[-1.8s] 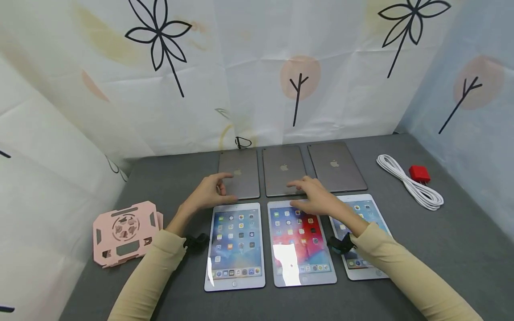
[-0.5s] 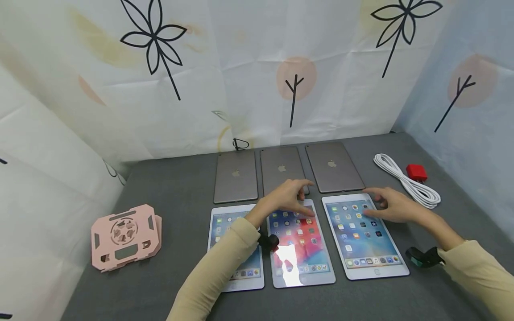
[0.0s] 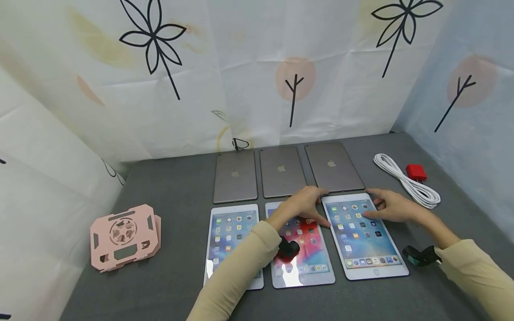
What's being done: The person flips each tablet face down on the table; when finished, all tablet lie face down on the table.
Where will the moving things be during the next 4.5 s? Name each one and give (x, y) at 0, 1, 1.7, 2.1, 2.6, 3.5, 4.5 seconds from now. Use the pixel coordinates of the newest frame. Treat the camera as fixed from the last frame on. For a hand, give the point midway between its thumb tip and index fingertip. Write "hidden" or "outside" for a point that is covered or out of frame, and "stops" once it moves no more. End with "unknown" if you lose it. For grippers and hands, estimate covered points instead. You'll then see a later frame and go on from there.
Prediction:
gold tablet with white front and blue wallpaper: (361, 235) (363, 232) (366, 227) (369, 224) (367, 224) (355, 223) (341, 229)
left hand: (330, 209) (332, 210) (334, 209) (343, 207) (349, 206) (342, 181) (322, 189)
right hand: (368, 204) (371, 200) (374, 190) (370, 181) (361, 179) (346, 192) (339, 202)

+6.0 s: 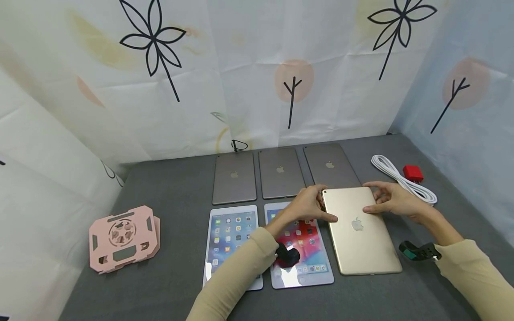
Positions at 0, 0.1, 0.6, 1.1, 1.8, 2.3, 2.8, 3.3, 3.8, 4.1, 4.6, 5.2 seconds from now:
left hand: (333, 205) (333, 206) (334, 210) (334, 211) (334, 212) (333, 212) (304, 210) (268, 212) (270, 217) stops
right hand: (364, 198) (363, 199) (365, 203) (364, 205) (364, 206) (362, 207) (341, 202) (316, 209) (310, 213) stops

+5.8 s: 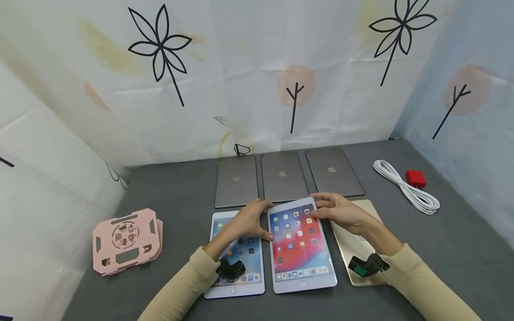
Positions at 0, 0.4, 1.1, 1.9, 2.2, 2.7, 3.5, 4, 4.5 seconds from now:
gold tablet with white front and red wallpaper: (300, 243) (301, 242) (312, 238) (316, 235) (315, 235) (313, 235) (301, 238) (297, 239) (291, 241)
left hand: (274, 223) (279, 222) (296, 220) (309, 219) (307, 212) (304, 198) (292, 201) (283, 202) (275, 207)
right hand: (310, 205) (311, 198) (314, 191) (309, 188) (307, 189) (305, 190) (302, 213) stops

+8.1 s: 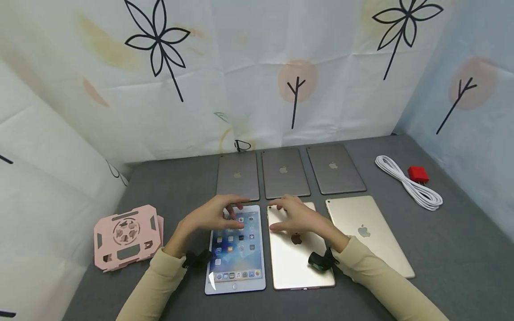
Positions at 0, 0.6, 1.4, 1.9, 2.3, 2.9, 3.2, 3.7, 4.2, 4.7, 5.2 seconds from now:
gold tablet with white front and blue wallpaper: (236, 248) (236, 248) (235, 247) (233, 246) (241, 244) (261, 241) (264, 240) (265, 236) (259, 235) (243, 239) (237, 243)
left hand: (245, 215) (219, 220) (220, 222) (220, 221) (230, 221) (251, 218) (257, 217) (260, 216) (251, 202) (238, 192) (224, 203)
right hand: (268, 217) (258, 219) (258, 219) (257, 213) (262, 210) (273, 200) (273, 197) (265, 193) (257, 195) (252, 213) (251, 218)

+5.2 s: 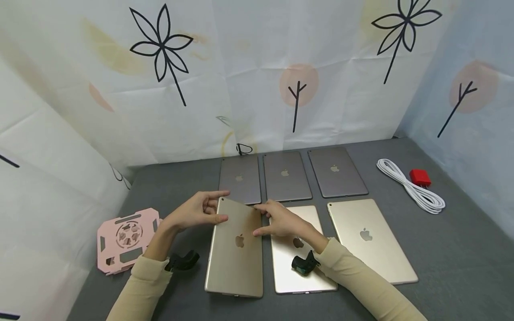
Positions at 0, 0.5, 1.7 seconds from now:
left hand: (226, 205) (221, 215) (222, 225)

